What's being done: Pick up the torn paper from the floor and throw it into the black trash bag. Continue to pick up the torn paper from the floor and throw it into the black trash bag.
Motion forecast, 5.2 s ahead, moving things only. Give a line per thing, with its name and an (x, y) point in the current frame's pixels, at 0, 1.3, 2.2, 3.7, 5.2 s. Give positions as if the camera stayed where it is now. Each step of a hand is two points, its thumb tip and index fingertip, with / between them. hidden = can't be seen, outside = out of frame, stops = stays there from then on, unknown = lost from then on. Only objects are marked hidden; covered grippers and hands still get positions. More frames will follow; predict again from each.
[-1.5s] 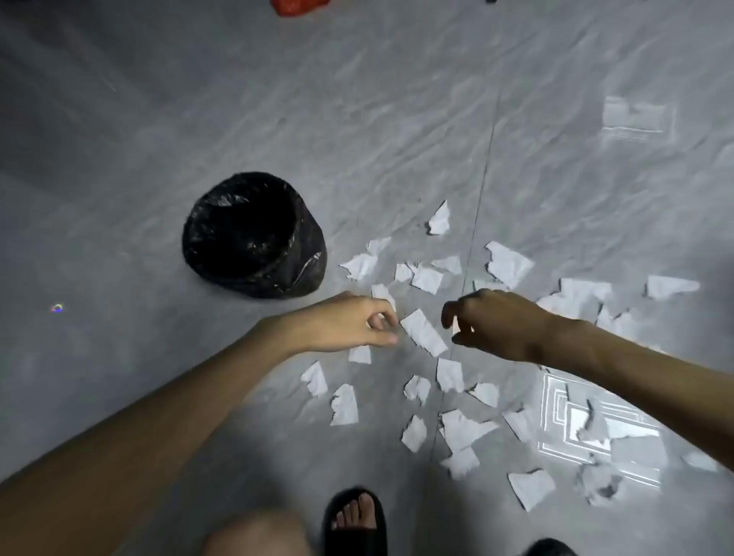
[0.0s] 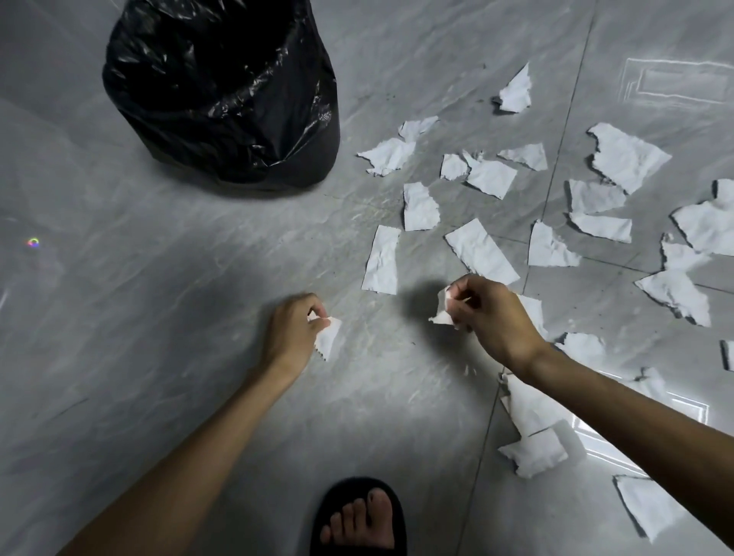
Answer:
torn white paper scraps: (444, 307) (218, 37) hidden hidden hidden
torn white paper strips: (382, 260) (382, 260) (389, 264) (228, 89) hidden
torn white paper strips: (482, 252) (482, 252) (545, 241) outside hidden
torn white paper scraps: (389, 154) (389, 154) (389, 154) (389, 154) (424, 136)
torn white paper scraps: (490, 175) (490, 175) (490, 175) (490, 175) (438, 177)
left hand: (327, 323)/(323, 321) (191, 57)/(186, 27) (389, 252)/(388, 247) (198, 70)/(197, 47) (423, 140)/(421, 135)
right hand: (447, 302)/(449, 305) (258, 16)/outside (541, 236)/(540, 217) outside (459, 181)/(453, 183)

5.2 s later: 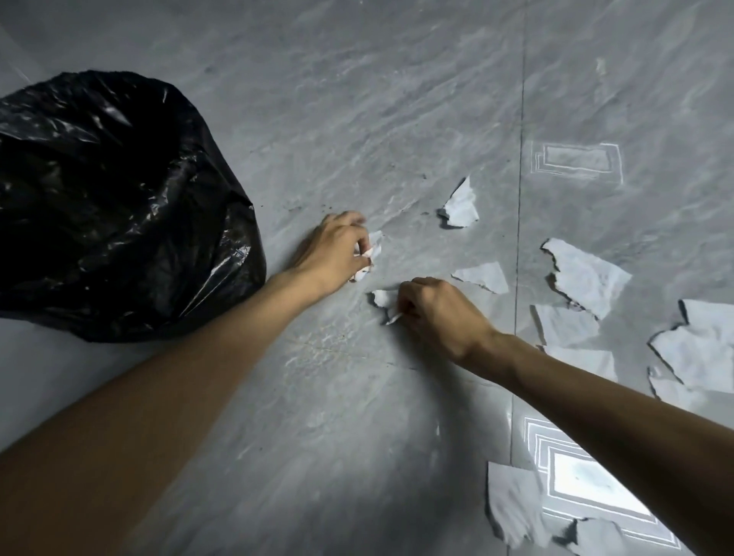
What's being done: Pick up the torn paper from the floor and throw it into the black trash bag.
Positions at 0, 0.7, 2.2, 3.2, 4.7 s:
bin with black trash bag: (124, 206) (124, 206) (124, 206) (124, 206) (61, 236)
torn white paper scraps: (367, 254) (353, 239) hidden hidden hidden
torn white paper scraps: (388, 304) (458, 285) hidden hidden hidden
pointed white paper scrap: (461, 205) (461, 205) (461, 205) (558, 325) hidden
large white paper scraps: (587, 277) (587, 277) (587, 277) (609, 379) (4, 205)
left hand: (366, 261)/(363, 254) (354, 241)/(356, 233) (477, 302)/(479, 272) (553, 333)/(574, 310) outside
right hand: (413, 312)/(406, 314) (475, 300)/(457, 305) (602, 299)/(603, 283) (615, 393)/(616, 355) (58, 122)/(84, 123)

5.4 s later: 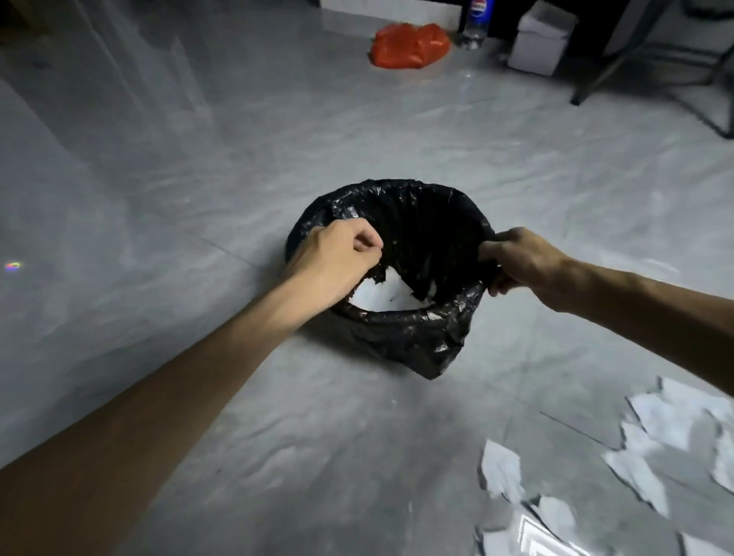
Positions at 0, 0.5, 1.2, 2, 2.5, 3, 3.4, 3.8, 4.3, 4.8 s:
bin with black trash bag: (392, 275) (427, 286) stops
torn white paper scraps: (501, 470) (501, 470) (513, 503) (604, 484) (467, 284) hidden hidden hidden hidden hidden
torn white paper scrap: outside outside outside (631, 490) (610, 282) hidden hidden hidden hidden hidden
left hand: (385, 252)/(391, 251) (587, 383)/(600, 376) (529, 527)/(529, 509) (608, 468)/(600, 457) (458, 297)/(464, 284) (536, 316)/(552, 299) outside/(646, 542) outside outside outside
right hand: (491, 265)/(489, 277) (591, 439)/(590, 422) outside (630, 502)/(641, 506) (629, 293)/(638, 293) (615, 375)/(604, 364) outside outside outside outside

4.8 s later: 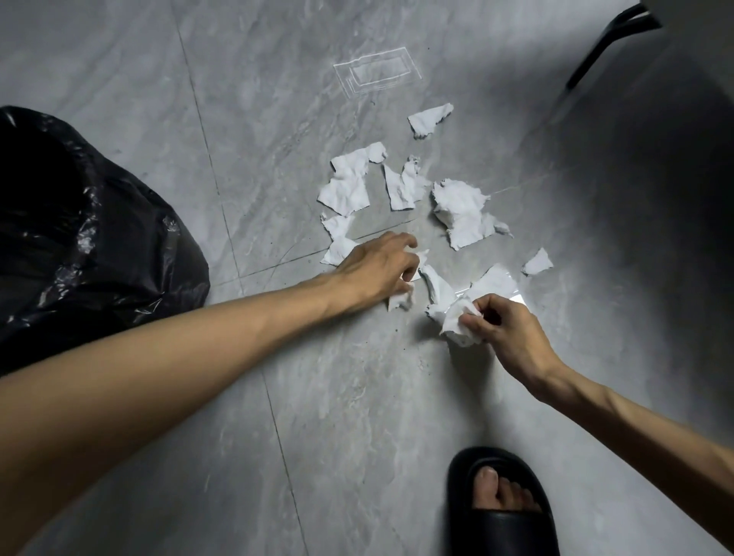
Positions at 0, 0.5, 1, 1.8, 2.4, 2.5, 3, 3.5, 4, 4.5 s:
torn white paper scraps: (404, 287) (369, 267) outside hidden hidden hidden hidden hidden hidden hidden
wide white paper scrap: (459, 321) (431, 295) (52, 147) hidden hidden hidden hidden hidden hidden hidden
ragged white paper scrap: (338, 249) (338, 249) (338, 249) (338, 249) (358, 255) (359, 253) (348, 247) (344, 241) (135, 117) hidden
torn white paper scraps: (437, 289) (437, 289) (437, 289) (437, 289) (438, 289) (478, 293) (500, 280) (458, 287) (278, 215) outside
left hand: (405, 289)/(398, 279) (374, 263)/(364, 259) outside (103, 156)/(117, 114) (354, 260)/(353, 249) (354, 261)/(353, 260) (334, 242)/(333, 240) (328, 235)/(328, 237) (105, 123)/(93, 130) outside
right hand: (464, 317)/(470, 325) (433, 294)/(437, 303) (78, 144)/(89, 157) (266, 181)/(253, 176) (449, 283)/(449, 279) (479, 275)/(481, 265) (514, 269)/(521, 265) (471, 272)/(471, 272) (267, 197)/(276, 203) outside

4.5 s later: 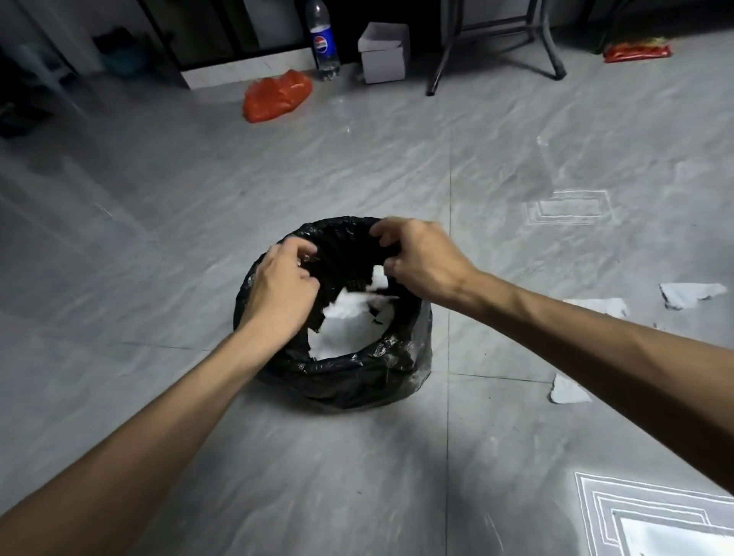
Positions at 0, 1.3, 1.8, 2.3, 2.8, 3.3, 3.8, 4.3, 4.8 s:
large white paper scraps: (599, 307) (589, 321) (596, 341) (571, 269) (328, 302) hidden hidden hidden hidden
crumpled white paper scraps: hidden outside (699, 398) (627, 332) (387, 220) hidden hidden hidden hidden
notched white paper scrap: (657, 348) (657, 348) (657, 348) (657, 348) (657, 348) (657, 348) (657, 348) (662, 349) (597, 292)
triangular white paper scrap: (689, 295) (689, 295) (689, 295) (689, 295) (689, 295) (689, 295) (689, 295) (710, 310) (600, 327)
left hand: (302, 282)/(317, 251) (588, 352)/(581, 346) (602, 352)/(601, 341) (579, 259)/(582, 250) (319, 296)/(321, 278) (457, 269)/(463, 235) (611, 347)/(616, 339) (654, 362)/(662, 344) (587, 293)/(590, 290)
right hand: (389, 259)/(371, 234) outside (719, 423)/(722, 417) (621, 337)/(625, 346) (391, 229)/(394, 231) (528, 276)/(517, 273) (704, 315)/(706, 295) (712, 308)/(711, 318) (595, 332)/(591, 335)

